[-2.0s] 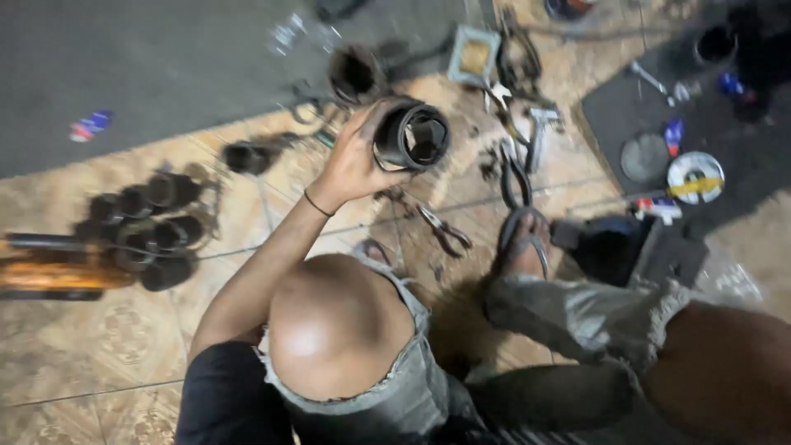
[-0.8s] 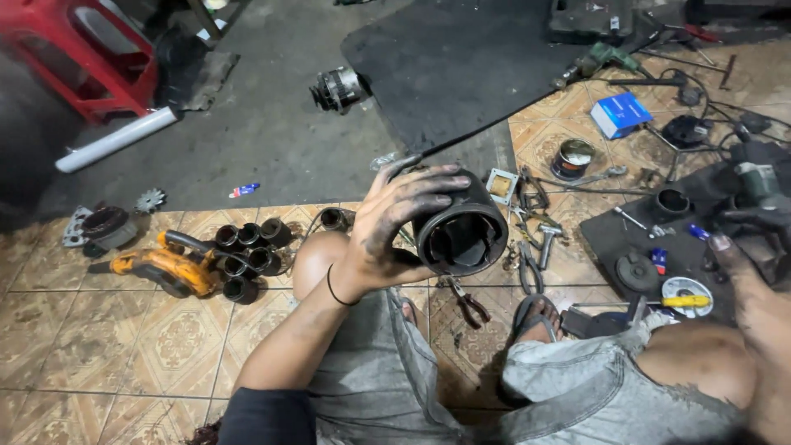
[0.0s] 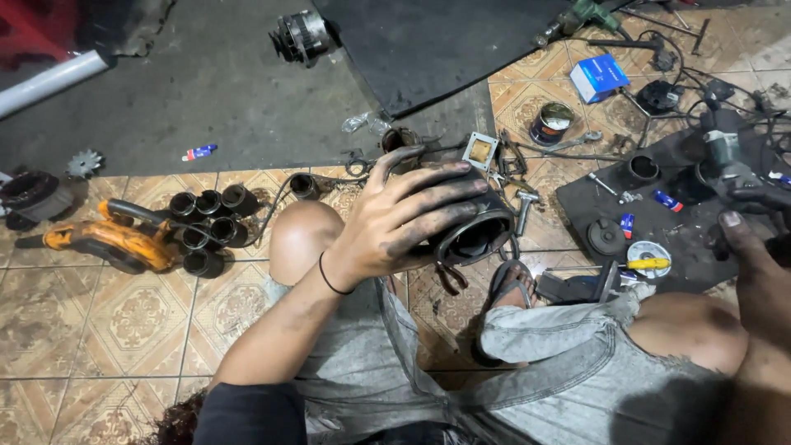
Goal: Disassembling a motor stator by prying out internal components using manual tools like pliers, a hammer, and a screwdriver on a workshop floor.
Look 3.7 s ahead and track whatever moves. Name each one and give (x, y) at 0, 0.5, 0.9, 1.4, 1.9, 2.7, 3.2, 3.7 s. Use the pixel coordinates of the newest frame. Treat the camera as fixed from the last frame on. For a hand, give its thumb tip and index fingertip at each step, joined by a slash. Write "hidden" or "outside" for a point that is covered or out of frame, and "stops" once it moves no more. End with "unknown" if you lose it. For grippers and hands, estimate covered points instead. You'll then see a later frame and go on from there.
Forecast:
left hand: (465, 253)/(476, 209) (458, 239)/(479, 224) (463, 269)/(468, 194) (450, 265)/(446, 176) (448, 276)/(446, 189) (439, 268)/(431, 172) (444, 268)/(443, 183) (456, 261)/(478, 211)
right hand: (728, 222)/(742, 198) (742, 221)/(740, 211) (719, 226)/(730, 201) (708, 231)/(709, 209) (708, 234)/(715, 211) (692, 238)/(691, 216) (694, 242)/(695, 216) (698, 245)/(693, 219)

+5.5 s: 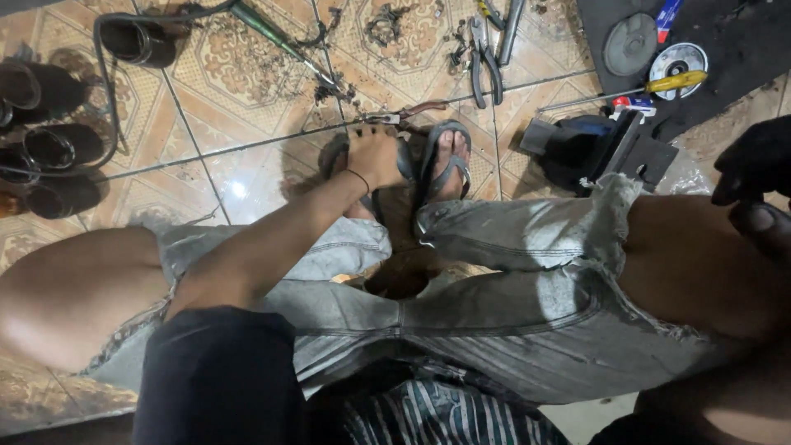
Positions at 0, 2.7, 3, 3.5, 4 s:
black cylindrical stator housing: (395, 171) (408, 188) stops
left hand: (404, 168)/(390, 133) (385, 125)/(383, 105) (354, 57)/(382, 83) (393, 185)/(397, 170) (391, 212)/(391, 199)

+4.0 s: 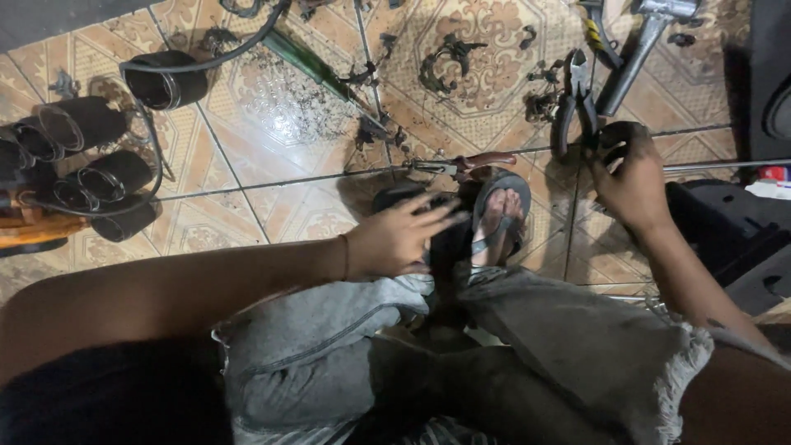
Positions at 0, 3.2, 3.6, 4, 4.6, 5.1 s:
steel hammer with black grip: (635, 56) (684, 65) (673, 62) (661, 53) (662, 66) (657, 74)
screwdriver with yellow-capped handle: hidden hidden hidden (542, 138) (451, 186) (458, 170)
right hand: (592, 156)/(608, 138) (597, 134)/(638, 92) (610, 129)/(639, 102) (621, 124)/(651, 93) (615, 115)/(649, 70) (615, 114)/(648, 74)

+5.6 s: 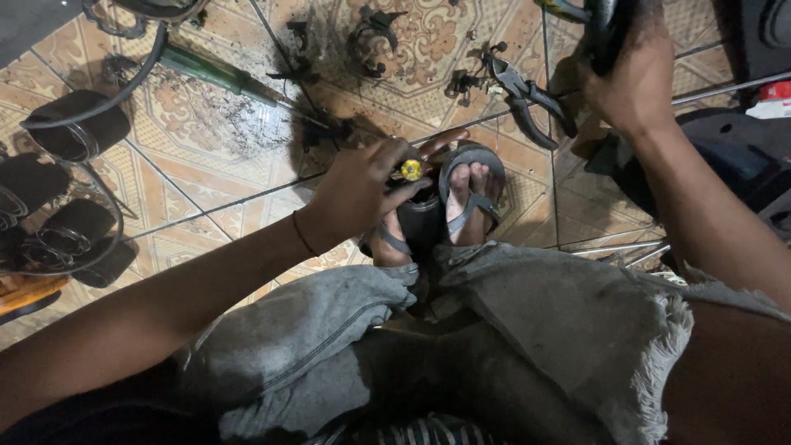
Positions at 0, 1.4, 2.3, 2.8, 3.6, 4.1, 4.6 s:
steel hammer with black grip: (603, 27) (605, 23) (599, 20) (608, 2) (610, 20) stops
screwdriver with yellow-capped handle: (409, 171) (412, 155) (422, 173) (434, 175) (412, 144) (419, 159) (419, 183)
left hand: (416, 190)/(409, 148) (424, 176)/(422, 128) (426, 195)/(434, 153) (423, 195)/(419, 167) (416, 171)/(418, 132) (410, 181)/(416, 150) (399, 196)/(424, 160)
right hand: (585, 54)/outside (585, 47)/outside (579, 53)/outside (584, 57)/(617, 4) (596, 58)/(626, 10) (590, 49)/outside (588, 45)/outside

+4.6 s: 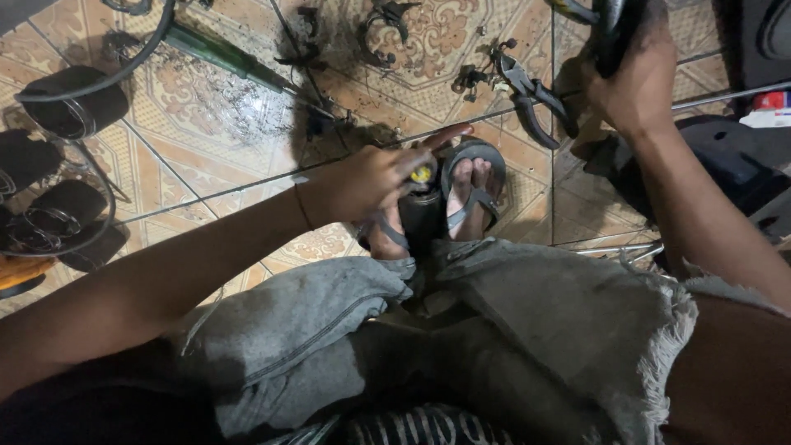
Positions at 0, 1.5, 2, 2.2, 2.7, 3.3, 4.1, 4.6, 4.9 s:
steel hammer with black grip: (611, 30) (562, 35) (504, 111) (570, 53) (577, 52) (555, 60) (451, 111) (436, 118) (437, 113)
screwdriver with yellow-capped handle: (420, 174) (422, 157) (415, 145) (421, 147) (437, 165) (414, 162) (408, 140) stops
left hand: (400, 187)/(427, 152) (413, 178)/(440, 153) (414, 168)/(425, 137) (423, 170)/(426, 144) (425, 182)/(441, 152) (413, 178)/(422, 146) (411, 163)/(405, 136) stops
right hand: (592, 49)/outside (553, 50)/(549, 20) (517, 123)/(505, 97) (565, 67)/(566, 37) (576, 67)/(581, 42) (558, 84)/(559, 40) (473, 139)/(450, 110) (460, 142)/(444, 111) (457, 141)/(435, 101)

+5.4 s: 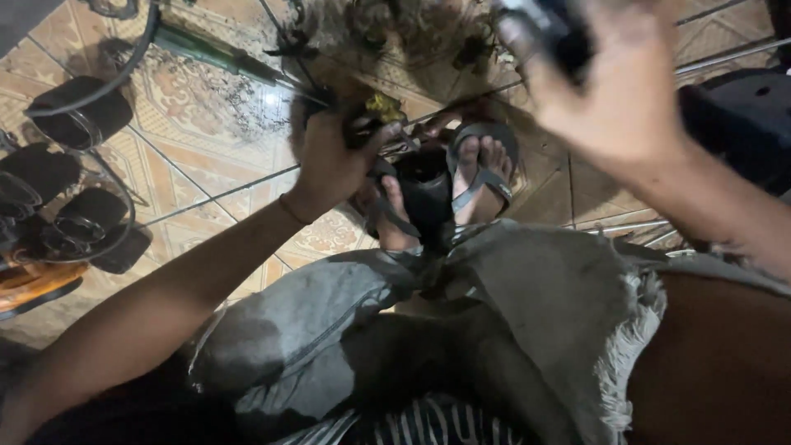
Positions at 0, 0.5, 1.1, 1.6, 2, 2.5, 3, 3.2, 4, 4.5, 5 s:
steel hammer with black grip: (546, 25) (562, 10) (471, 74) (452, 64) (452, 68) (437, 42) (435, 55) (421, 62) (698, 7) (685, 13) (637, 33)
screwdriver with yellow-capped handle: (386, 112) (404, 142) (392, 138) (388, 123) (394, 121) (388, 110) (400, 114) (399, 103) (395, 82) (398, 154) (411, 185)
left hand: (393, 131)/(380, 117) (412, 162)/(406, 132) (396, 162)/(395, 127) (401, 147)/(395, 120) (405, 141)/(396, 119) (401, 138)/(390, 111) (404, 129)/(399, 108) (406, 127)/(402, 103) (394, 90)/(395, 68) (392, 181)/(400, 140) (394, 213)/(414, 167)
right hand: (533, 50)/(534, 2) (558, 43)/outside (494, 97)/(468, 48) (478, 103)/(458, 49) (455, 105)/(443, 62) (433, 88)/(424, 57) (460, 88)/(445, 59) (450, 79)/(431, 33) (670, 5)/(682, 0) (670, 24)/outside (635, 53)/outside

